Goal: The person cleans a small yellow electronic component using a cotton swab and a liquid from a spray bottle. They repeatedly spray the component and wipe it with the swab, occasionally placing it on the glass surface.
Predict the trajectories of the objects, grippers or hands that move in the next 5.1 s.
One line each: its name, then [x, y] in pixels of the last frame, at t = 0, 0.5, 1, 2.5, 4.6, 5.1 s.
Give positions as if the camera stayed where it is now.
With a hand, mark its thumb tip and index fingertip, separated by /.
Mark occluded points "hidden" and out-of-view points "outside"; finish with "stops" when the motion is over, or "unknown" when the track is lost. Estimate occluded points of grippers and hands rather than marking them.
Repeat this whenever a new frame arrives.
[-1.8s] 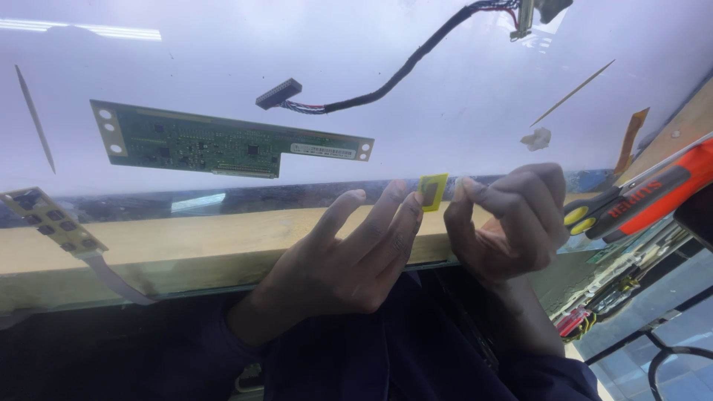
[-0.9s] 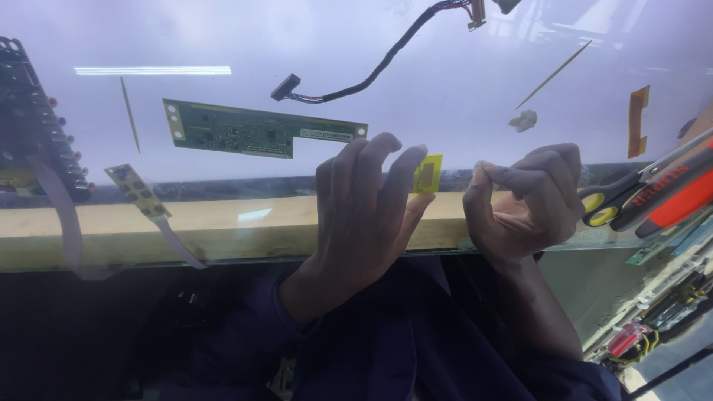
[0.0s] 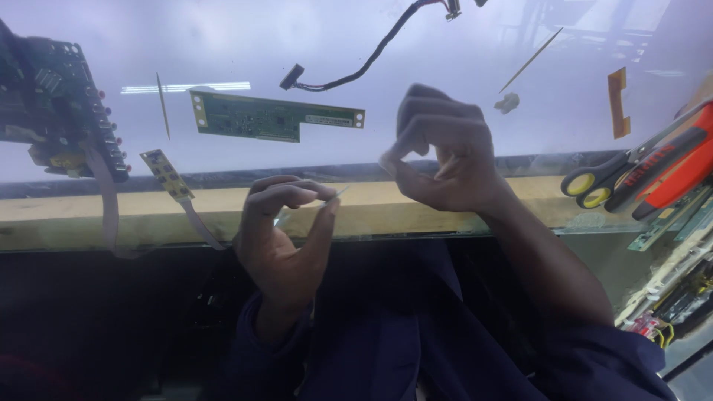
small yellow film component: [336, 195] [268, 233] [260, 234] [397, 204] [413, 160] [396, 144]
small white cotton wad: [384, 165] hidden hidden hidden hidden [439, 163]
left hand: [332, 191]/[310, 203] [267, 231]/[246, 242] [257, 232]/[234, 245] [388, 199]/[388, 212] [386, 183]/[402, 178] [378, 176]/[391, 160]
right hand: [384, 154]/[393, 166] [342, 254]/[359, 262] [365, 160]/[375, 183] outside/[448, 399] unknown

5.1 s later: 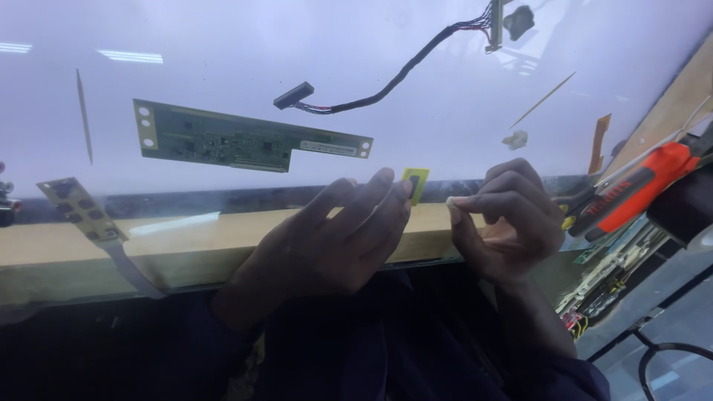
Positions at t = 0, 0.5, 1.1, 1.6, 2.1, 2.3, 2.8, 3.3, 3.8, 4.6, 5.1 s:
small yellow film component: [414, 185] [405, 170] [409, 167] [415, 167] [421, 167] [420, 164] [416, 165] stops
small white cotton wad: [450, 203] [411, 199] [418, 195] [423, 196] [427, 202] [418, 204] [415, 198] [418, 202] [427, 196] [421, 195] [428, 189]
left hand: [394, 222]/[405, 202] [387, 208]/[397, 178] [389, 202]/[404, 172] [399, 196]/[411, 170] [410, 186]/[416, 169] [404, 195]/[415, 172] [399, 192]/[411, 169] [398, 188]/[408, 169] [399, 189]/[411, 167] [392, 197]/[407, 172] [392, 199]/[406, 170]
right hand: [453, 197]/[462, 207] [408, 198]/[419, 207] [423, 194]/[424, 201] [425, 193]/[429, 204] [431, 200]/[433, 206] [423, 212]/[422, 205] [422, 194]/[419, 207] [422, 202]/[423, 205] [430, 193]/[430, 204] [424, 192]/[431, 199] [431, 186]/[435, 198]

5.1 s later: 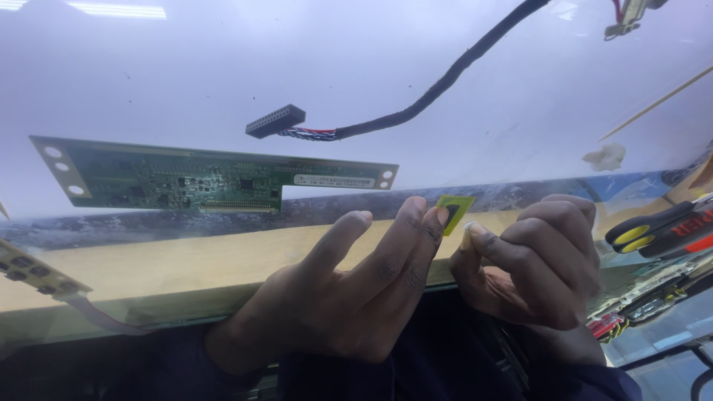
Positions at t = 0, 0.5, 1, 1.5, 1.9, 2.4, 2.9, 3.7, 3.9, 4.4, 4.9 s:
small yellow film component: [452, 213] [463, 214] [464, 215] [469, 215] [469, 218] [474, 216] [477, 213] [482, 213] [483, 213] [481, 213] [475, 213]
small white cotton wad: [468, 228] [473, 223] [473, 222] [473, 221] [498, 230] [491, 222] [499, 217] [505, 211] [509, 209] [471, 236] [468, 244]
left hand: [422, 267]/[442, 215] [431, 271]/[452, 215] [436, 264]/[452, 218] [433, 279]/[454, 219] [444, 287]/[449, 238] [445, 276]/[438, 252] [443, 263]/[437, 245] [448, 272]/[451, 241] [446, 266]/[450, 241] [453, 271]/[444, 250] [447, 263]/[441, 242]
right hand: [472, 225]/[477, 241] [474, 223]/[482, 237] [476, 222]/[477, 235] [473, 221]/[475, 233] [501, 231]/[513, 244] [495, 221]/[497, 236] [504, 217]/[505, 233] [506, 213]/[510, 226] [520, 207]/[517, 225] [476, 232]/[478, 245] [471, 239]/[470, 250]

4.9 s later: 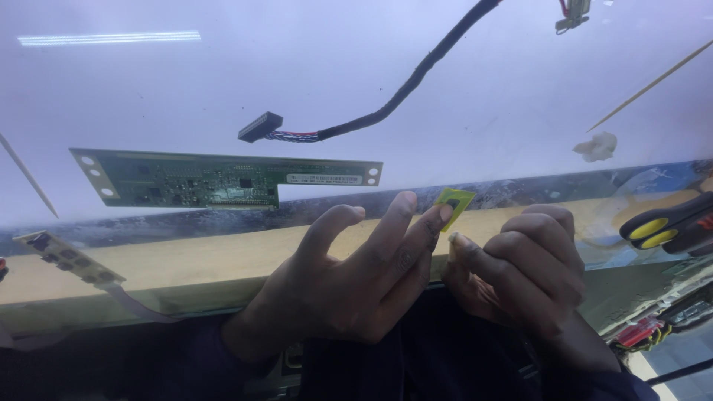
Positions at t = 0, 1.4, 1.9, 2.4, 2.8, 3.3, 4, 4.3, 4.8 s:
small yellow film component: [452, 206] [453, 208] [474, 226] [463, 263] [461, 262] [459, 265] [441, 234] [441, 221] [443, 213]
small white cotton wad: [453, 237] [477, 239] [682, 319] hidden hidden hidden [453, 263] [449, 244] [444, 240]
left hand: [423, 254]/[423, 235] [425, 243]/[422, 239] [435, 246]/[449, 254] [393, 285]/[442, 290] [395, 282]/[439, 287] [395, 282]/[432, 293] [399, 273]/[404, 252] [401, 272]/[405, 248] [403, 264]/[415, 236]
right hand: [455, 232]/[456, 243] [478, 235]/[485, 248] [707, 335]/outside unknown

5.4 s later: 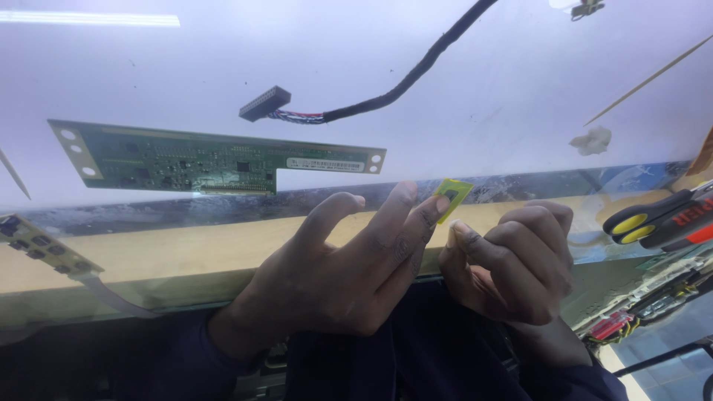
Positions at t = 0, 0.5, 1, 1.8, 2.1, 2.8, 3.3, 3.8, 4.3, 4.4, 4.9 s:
small yellow film component: [451, 197] [456, 200] [463, 200] [470, 200] [473, 201] [470, 198] stops
small white cotton wad: [456, 227] [464, 221] [477, 217] [483, 215] [475, 207] [483, 203] [487, 191] [484, 189] [498, 205] [470, 219] [467, 228]
left hand: [419, 238]/[424, 214] [421, 236]/[430, 217] [429, 232]/[436, 220] [440, 241]/[449, 219] [442, 239]/[450, 220] [440, 239]/[440, 226] [436, 249]/[440, 226] [437, 242]/[437, 227] [435, 236]/[438, 222] [440, 233]/[447, 219] [436, 232]/[441, 215]
right hand: [456, 226]/[458, 234] [468, 223]/[467, 229] [487, 214]/[484, 230] [488, 213]/[486, 228] [480, 207]/[475, 222] [489, 202]/[490, 217] [494, 188]/[494, 208] [491, 186]/[491, 204] [506, 204]/[508, 221] [477, 217]/[478, 231] [466, 234]/[469, 238]

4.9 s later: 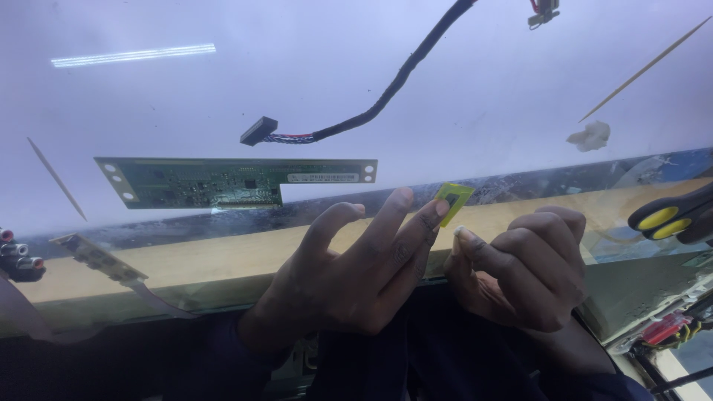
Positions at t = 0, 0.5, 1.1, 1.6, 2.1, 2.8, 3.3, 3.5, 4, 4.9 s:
small yellow film component: [452, 202] [451, 200] [453, 201] [463, 243] [466, 254] [375, 388] outside outside outside outside
small white cotton wad: [459, 232] [456, 229] [460, 223] [498, 239] [530, 285] hidden hidden hidden hidden hidden
left hand: [421, 237]/[429, 221] [421, 235]/[426, 221] [424, 240]/[430, 224] [418, 272]/[436, 258] [470, 264]/[433, 271] [366, 398]/outside outside outside outside outside
right hand: [458, 237]/[462, 241] [456, 231]/[458, 238] [465, 220]/[463, 230] [508, 234]/[510, 248] [534, 276]/[534, 293] [473, 274]/[496, 300] outside outside unknown

